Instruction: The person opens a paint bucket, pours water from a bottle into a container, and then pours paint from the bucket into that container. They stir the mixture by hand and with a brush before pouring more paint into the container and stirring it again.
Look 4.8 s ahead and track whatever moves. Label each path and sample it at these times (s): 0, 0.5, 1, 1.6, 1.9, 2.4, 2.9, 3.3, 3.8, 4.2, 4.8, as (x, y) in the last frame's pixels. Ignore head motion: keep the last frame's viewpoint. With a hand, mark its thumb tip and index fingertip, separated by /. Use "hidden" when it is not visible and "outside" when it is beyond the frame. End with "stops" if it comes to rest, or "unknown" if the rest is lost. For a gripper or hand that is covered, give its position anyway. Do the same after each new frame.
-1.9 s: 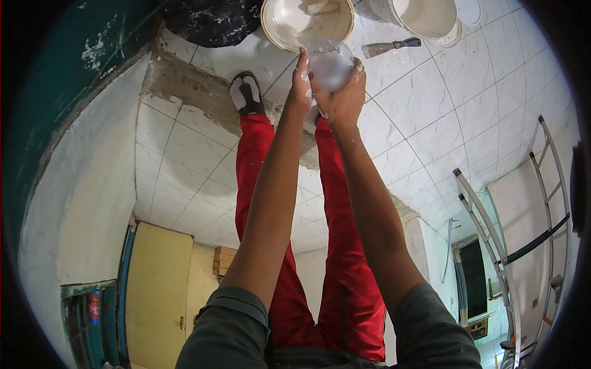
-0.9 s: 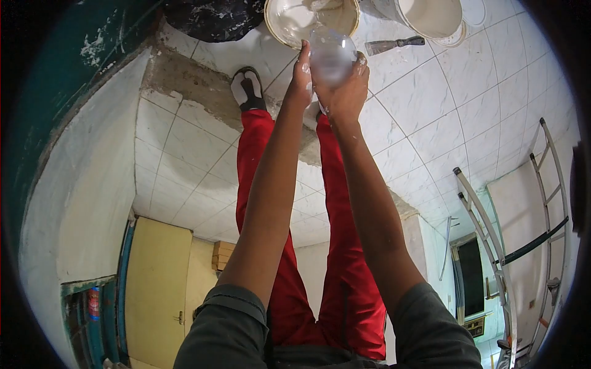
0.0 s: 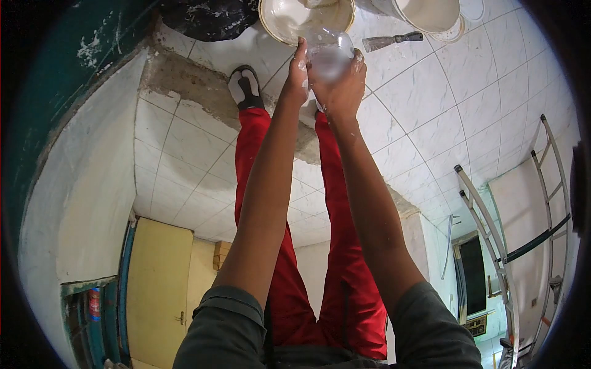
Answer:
clear plastic water bottle: (330, 54) (330, 55) (329, 51) (329, 53) (330, 53) (327, 53) (325, 60) (322, 63) (322, 63) (322, 62) (325, 88)
left hand: (298, 36)/(322, 40) (298, 38)/(320, 40) (300, 38)/(325, 42) (298, 39)/(323, 41) (298, 40)/(322, 42) (297, 41)/(323, 43) (297, 47)/(320, 49) (295, 52)/(319, 52) (294, 52)/(318, 53) (293, 52)/(318, 50) (315, 88)/(315, 65)
right hand: (312, 67)/(356, 52) (313, 67)/(357, 52) (315, 65)/(356, 49) (313, 67)/(357, 51) (313, 67)/(354, 51) (313, 67)/(355, 51) (312, 74)/(352, 57) (309, 78)/(349, 60) (309, 79)/(349, 60) (308, 78)/(347, 56) (324, 104)/(337, 67)

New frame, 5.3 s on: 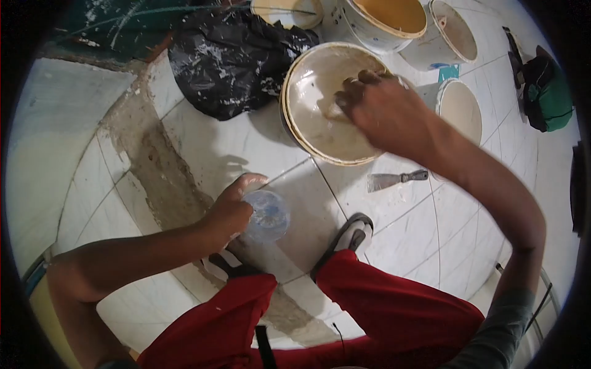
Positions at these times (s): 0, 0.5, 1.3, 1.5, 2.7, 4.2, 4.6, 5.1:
clear plastic water bottle: (265, 216) (267, 188) (262, 196) (263, 197) (261, 191) stops
left hand: (245, 214)/(265, 181) (250, 192)/(276, 160) (246, 196)/(273, 169) (249, 193)/(274, 166) (250, 189)/(267, 164) (255, 187)/(261, 162) (257, 192)/(265, 163) (249, 192)/(268, 163)
right hand: (364, 125)/(353, 112) (365, 99)/(367, 89) (345, 131)/(342, 131) (348, 116)/(345, 110) (343, 120)/(336, 113) (345, 118)/(344, 112) (353, 118)/(352, 113) (358, 102)/(354, 103)

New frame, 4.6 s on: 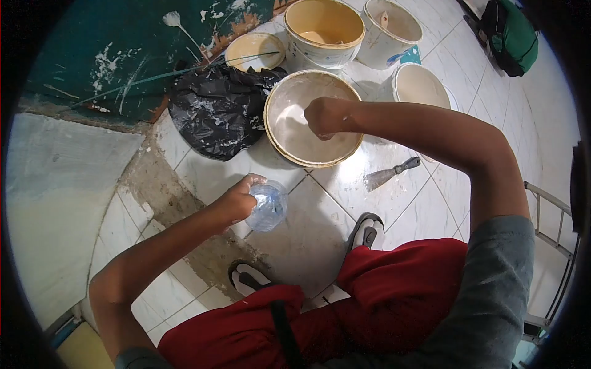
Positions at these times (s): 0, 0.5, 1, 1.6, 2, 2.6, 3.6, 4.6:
right hand: (327, 128)/(325, 125) (325, 113)/(323, 116) (321, 136)/(313, 131) (301, 125)/(299, 118) (312, 110)/(312, 108) (310, 109)/(311, 105) (314, 123)/(314, 118) (325, 111)/(322, 106)

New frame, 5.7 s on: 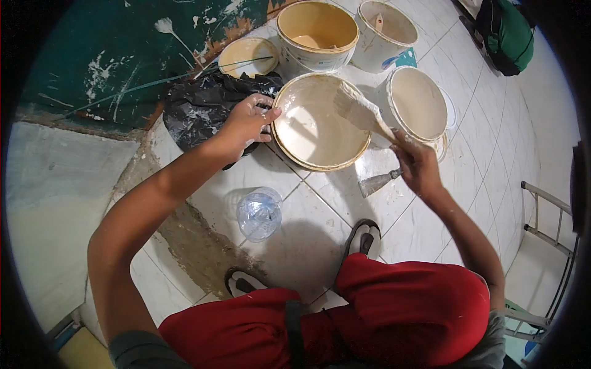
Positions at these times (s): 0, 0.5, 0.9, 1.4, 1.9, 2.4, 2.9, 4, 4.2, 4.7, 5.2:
yellow-rimmed paint mixing bucket: (321, 122) (322, 145) (321, 147) (321, 147) (321, 147) (321, 147) (321, 147) (333, 160) (336, 177) stops
wooden paintbrush with red tip: (367, 116) (364, 131) (361, 131) (327, 142) (315, 141) (315, 141) (315, 141) hidden hidden hidden hidden
left hand: (280, 108)/(275, 108) (271, 143)/(278, 155) (262, 142)/(270, 162) (254, 141)/(263, 160) (250, 140)/(255, 148) (302, 67)/(307, 56) (303, 100)/(295, 98) (301, 115)/(297, 120) (310, 128)/(302, 138) stops
right hand: (396, 150)/(394, 132) (388, 166)/(387, 148) (383, 169)/(383, 152) (368, 146)/(360, 142) (423, 113)/(429, 103) (442, 139)/(438, 137) (446, 137)/(445, 137) (341, 161)/(341, 162) (340, 181)/(338, 181) (340, 192)/(339, 191) (345, 192)/(345, 191)

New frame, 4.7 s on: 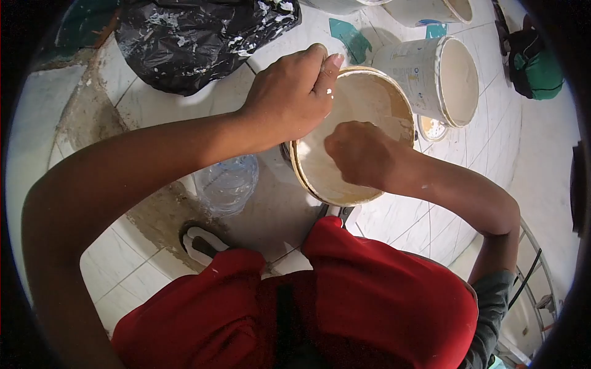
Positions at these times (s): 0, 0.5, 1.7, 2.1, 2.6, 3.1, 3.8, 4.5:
wooden paintbrush with red tip: hidden hidden hidden hidden hidden hidden (333, 117) (363, 132)
right hand: (348, 156)/(347, 153) (352, 156)/(351, 153) (343, 163)/(342, 161) (354, 153)/(354, 153) (352, 152)/(350, 150) (346, 155)/(345, 152) (345, 127)/(346, 122) (396, 153)/(395, 148)

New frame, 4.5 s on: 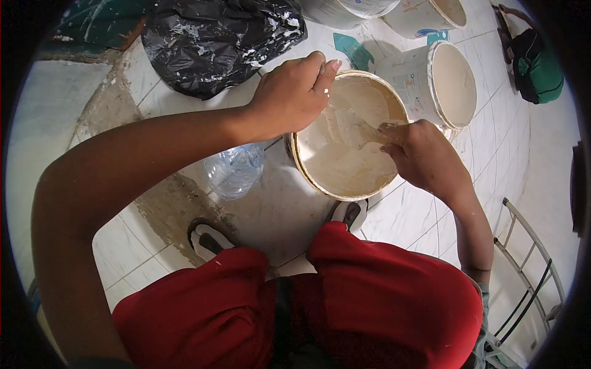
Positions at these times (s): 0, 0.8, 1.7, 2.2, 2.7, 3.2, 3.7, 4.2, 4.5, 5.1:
wooden paintbrush with red tip: (360, 131) (331, 151) (353, 107) (343, 121) (334, 134) (324, 147) (364, 165) (334, 118) (329, 130) hidden
right hand: (391, 149)/(391, 144) (350, 154)/(347, 151) (372, 133)/(369, 133) (365, 152)/(358, 144) (351, 161)/(347, 150) (345, 152)/(341, 144) (409, 169)/(397, 160) (360, 132)/(358, 131) (350, 139)/(349, 138) (365, 142)/(366, 142)

